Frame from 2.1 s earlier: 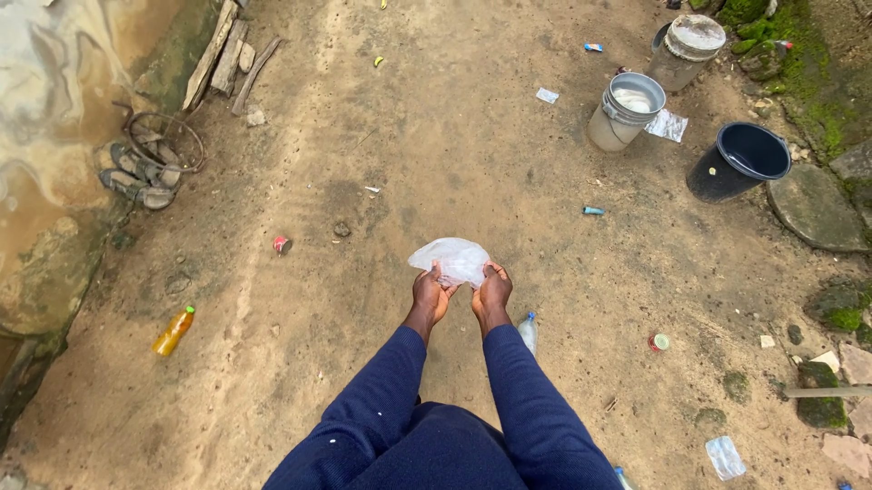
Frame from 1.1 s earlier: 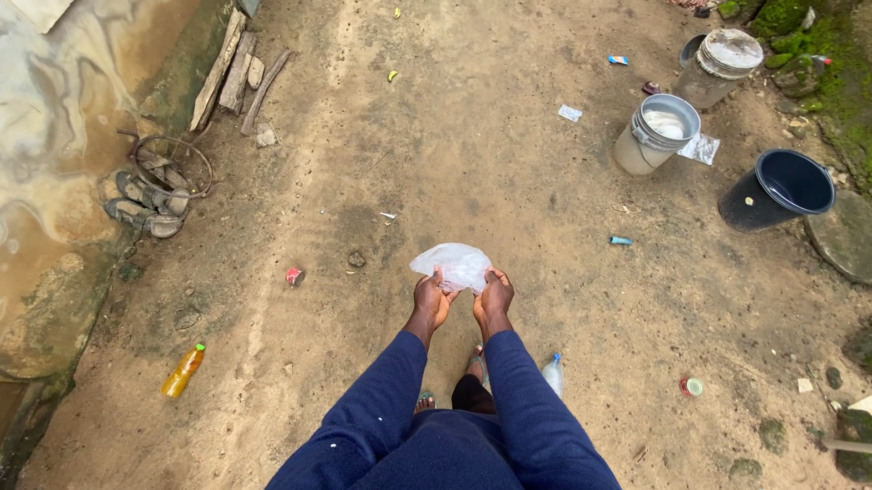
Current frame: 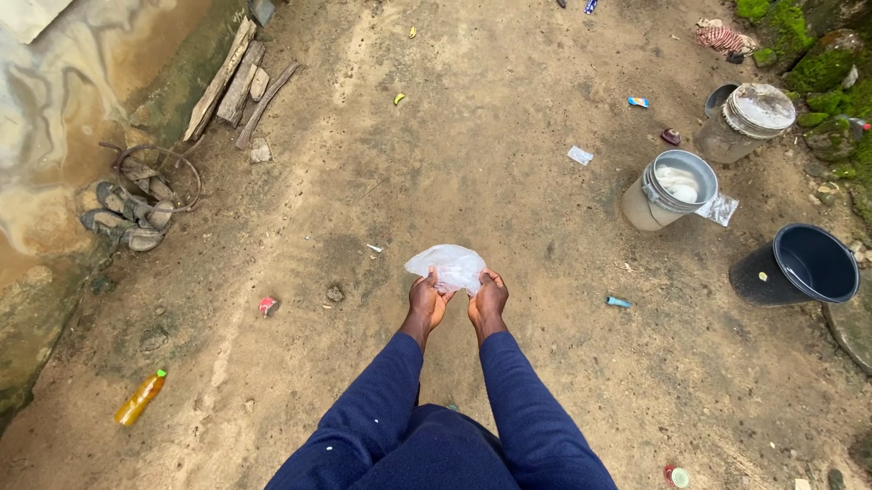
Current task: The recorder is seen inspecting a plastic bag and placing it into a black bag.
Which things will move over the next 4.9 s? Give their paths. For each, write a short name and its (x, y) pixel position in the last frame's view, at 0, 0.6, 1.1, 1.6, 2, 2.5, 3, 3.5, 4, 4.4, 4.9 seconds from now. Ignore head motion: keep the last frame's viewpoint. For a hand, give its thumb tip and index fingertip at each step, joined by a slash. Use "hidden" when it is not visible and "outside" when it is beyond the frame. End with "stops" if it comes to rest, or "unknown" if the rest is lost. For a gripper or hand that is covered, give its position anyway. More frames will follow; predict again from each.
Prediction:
translucent white plastic bag: (448, 265) (435, 207) (425, 187) (433, 152) (449, 128) (452, 108) (440, 72) (437, 67) (451, 37) (466, 25) (467, 1)
left hand: (429, 266)/(443, 264) (418, 206)/(430, 207) (407, 186)/(420, 187) (418, 152)/(429, 153) (434, 128)/(444, 129) (439, 107)/(448, 110) (426, 66)/(436, 71) (423, 63)/(433, 68) (439, 35)/(446, 41) (453, 22)/(461, 28) outside/(464, 2)
right hand: (486, 270)/(483, 268) (471, 213)/(467, 211) (459, 192)/(456, 190) (467, 154)/(464, 154) (482, 129)/(478, 128) (485, 109)/(481, 108) (471, 77)/(469, 75) (466, 69)/(464, 68) (480, 37)/(478, 37) (494, 26)/(491, 26) (495, 5)/(493, 5)

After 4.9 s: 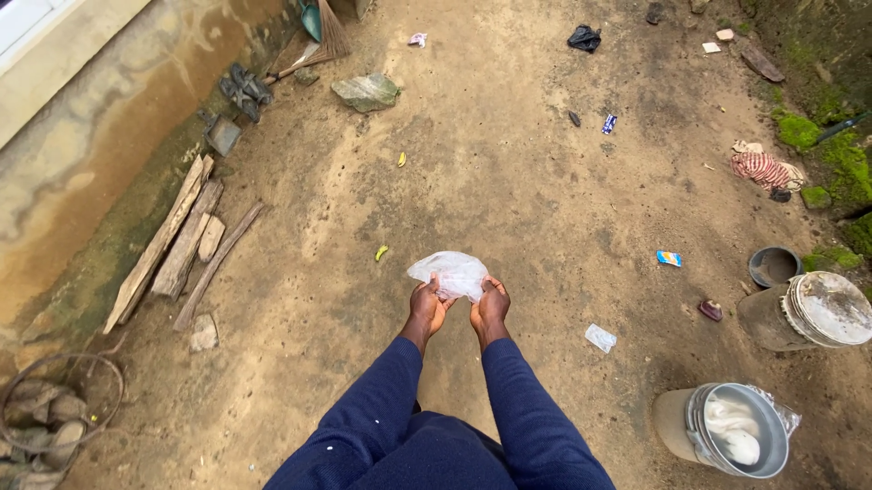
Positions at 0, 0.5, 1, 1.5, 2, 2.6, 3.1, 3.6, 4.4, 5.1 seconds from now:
translucent white plastic bag: (450, 272) (444, 229) (440, 213) (463, 168) (482, 149) (474, 109) (465, 100) (471, 73) (503, 44) (479, 18)
left hand: (433, 273)/(445, 271) (426, 228)/(438, 229) (424, 212)/(434, 212) (447, 165)/(457, 169) (467, 146)/(477, 150) (460, 104)/(468, 110) (450, 98)/(458, 104) (459, 68)/(466, 73) (492, 37)/(499, 46) (467, 10)/(475, 19)
right hand: (488, 277)/(486, 275) (479, 237)/(477, 235) (474, 219)/(472, 218) (496, 171)/(493, 169) (515, 153)/(512, 152) (504, 114)/(501, 113) (493, 103)/(491, 102) (500, 76)/(498, 75) (530, 49)/(528, 48) (504, 23)/(503, 22)

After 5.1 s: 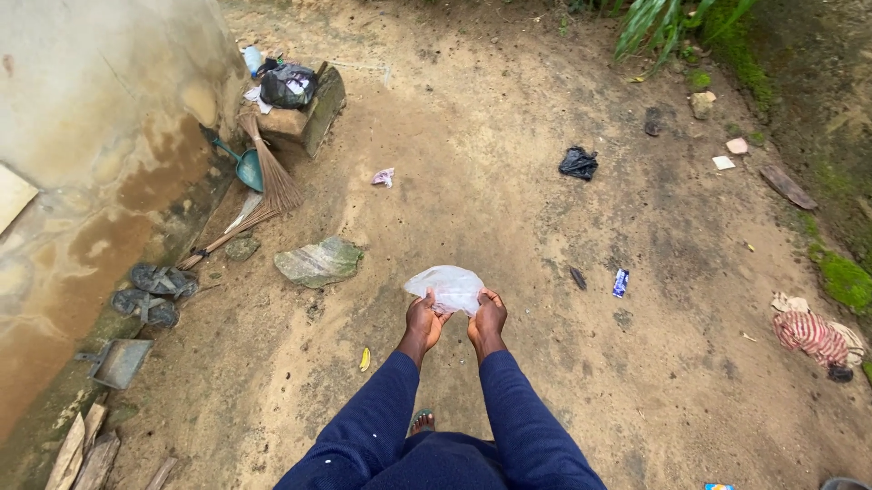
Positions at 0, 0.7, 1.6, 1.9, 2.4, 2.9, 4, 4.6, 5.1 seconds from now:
translucent white plastic bag: (447, 287) (451, 246) (469, 203) (455, 176) (434, 152) (431, 134) (426, 79) (401, 69) (397, 51)
left hand: (428, 286)/(441, 286) (433, 245)/(445, 244) (454, 202)/(463, 205) (441, 175)/(450, 178) (420, 150)/(429, 154) (418, 132)/(426, 135) (414, 78)/(421, 82) (389, 66)/(396, 70) (386, 51)/(391, 55)
right hand: (484, 289)/(481, 288) (485, 246)/(482, 246) (500, 202)/(497, 201) (485, 176)/(483, 176) (464, 151)/(460, 150) (459, 130)/(456, 130) (451, 77)/(448, 76) (426, 64)/(423, 64) (419, 45)/(416, 45)

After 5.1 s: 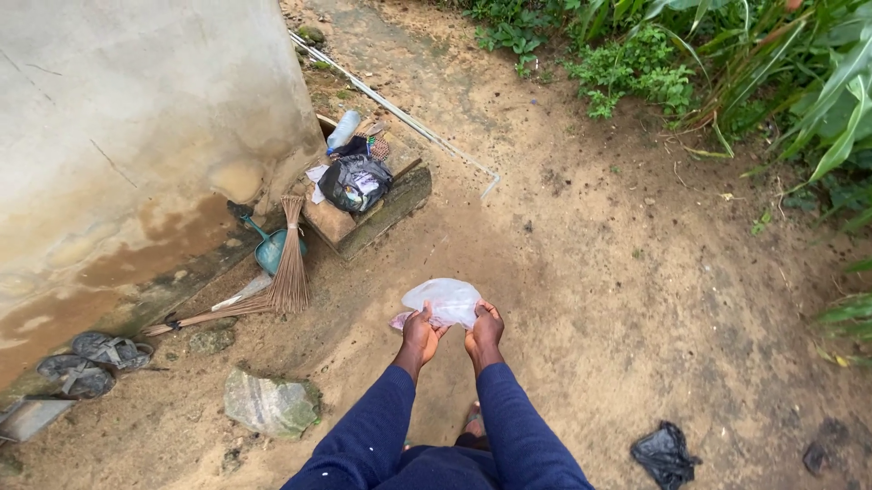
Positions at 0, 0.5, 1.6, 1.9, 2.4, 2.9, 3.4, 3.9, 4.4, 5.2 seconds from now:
translucent white plastic bag: (444, 299) (470, 273) (426, 227) (419, 217) (426, 205) (438, 183) (421, 184) (400, 176) (393, 176) (392, 192)
left hand: (425, 300)/(436, 298) (453, 278)/(462, 276) (406, 228)/(412, 227) (395, 221)/(361, 220) (406, 212)/(408, 215) (447, 174)/(446, 180) (423, 185)/(425, 187) (401, 174)/(406, 179) (394, 176)/(399, 183) (395, 191)/(389, 199)
right hand: (481, 302)/(479, 299) (506, 270)/(503, 270) (459, 221)/(456, 220) (450, 213)/(448, 212) (449, 196)/(447, 196) (451, 182)/(448, 183) (445, 170)/(443, 171) (414, 161)/(411, 165) (390, 160)/(387, 161) (395, 186)/(396, 187)

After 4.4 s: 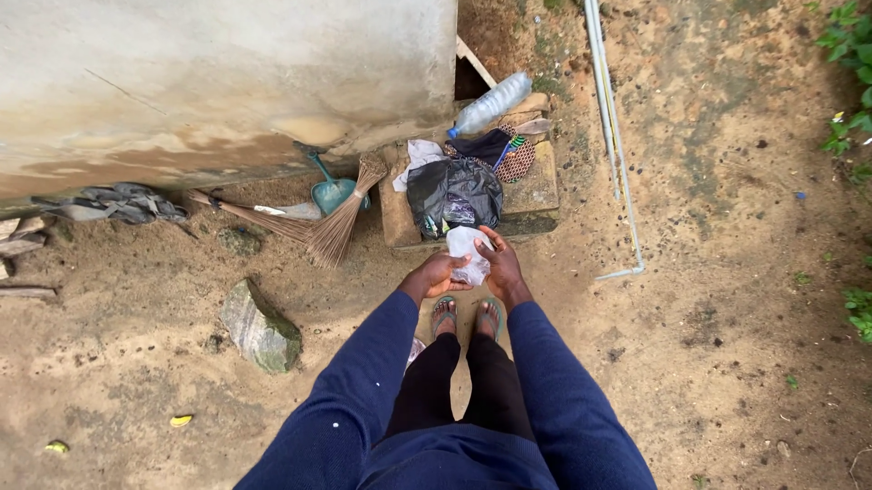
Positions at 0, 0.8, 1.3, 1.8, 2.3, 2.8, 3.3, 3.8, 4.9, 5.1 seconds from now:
translucent white plastic bag: (469, 253) (473, 223) (467, 216) (453, 205) (451, 195) (444, 163) (450, 164) (443, 157) stops
black plastic trash bag: (454, 195) (454, 195) (454, 195) (454, 195) (451, 185) (451, 179) (453, 171) (451, 158) stops
left hand: (469, 255)/(474, 257) (471, 247)/(463, 241) (461, 233)/(465, 236) (449, 232)/(430, 232) (453, 218)/(451, 230) (447, 194)/(442, 194) (433, 163)/(434, 156) (419, 144)/(421, 139) (454, 210)/(449, 185) (451, 215)/(447, 187)
right hand: (476, 240)/(477, 226) (480, 232)/(482, 233) (465, 244)/(471, 224) (462, 230)/(468, 223) (460, 223)/(464, 215) (454, 192)/(463, 177) (464, 190)/(469, 178) (453, 191)/(446, 189) (465, 198)/(459, 180) (469, 204)/(462, 182)

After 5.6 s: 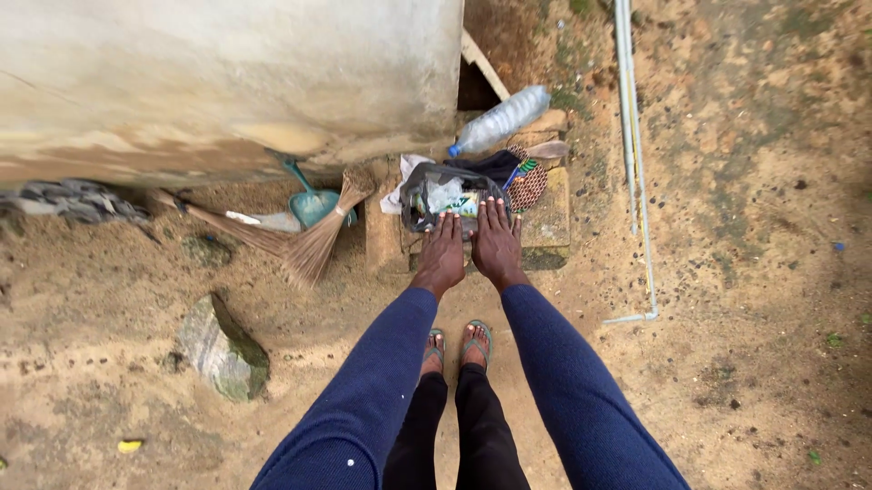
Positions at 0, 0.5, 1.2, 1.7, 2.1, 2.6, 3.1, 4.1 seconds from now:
left hand: (450, 255)/(456, 214) (496, 208)/(486, 162) (606, 158)/(643, 88) outside outside outside outside outside
right hand: (471, 228)/(483, 202) (502, 205)/(528, 174) (670, 163)/(717, 126) outside outside outside outside outside

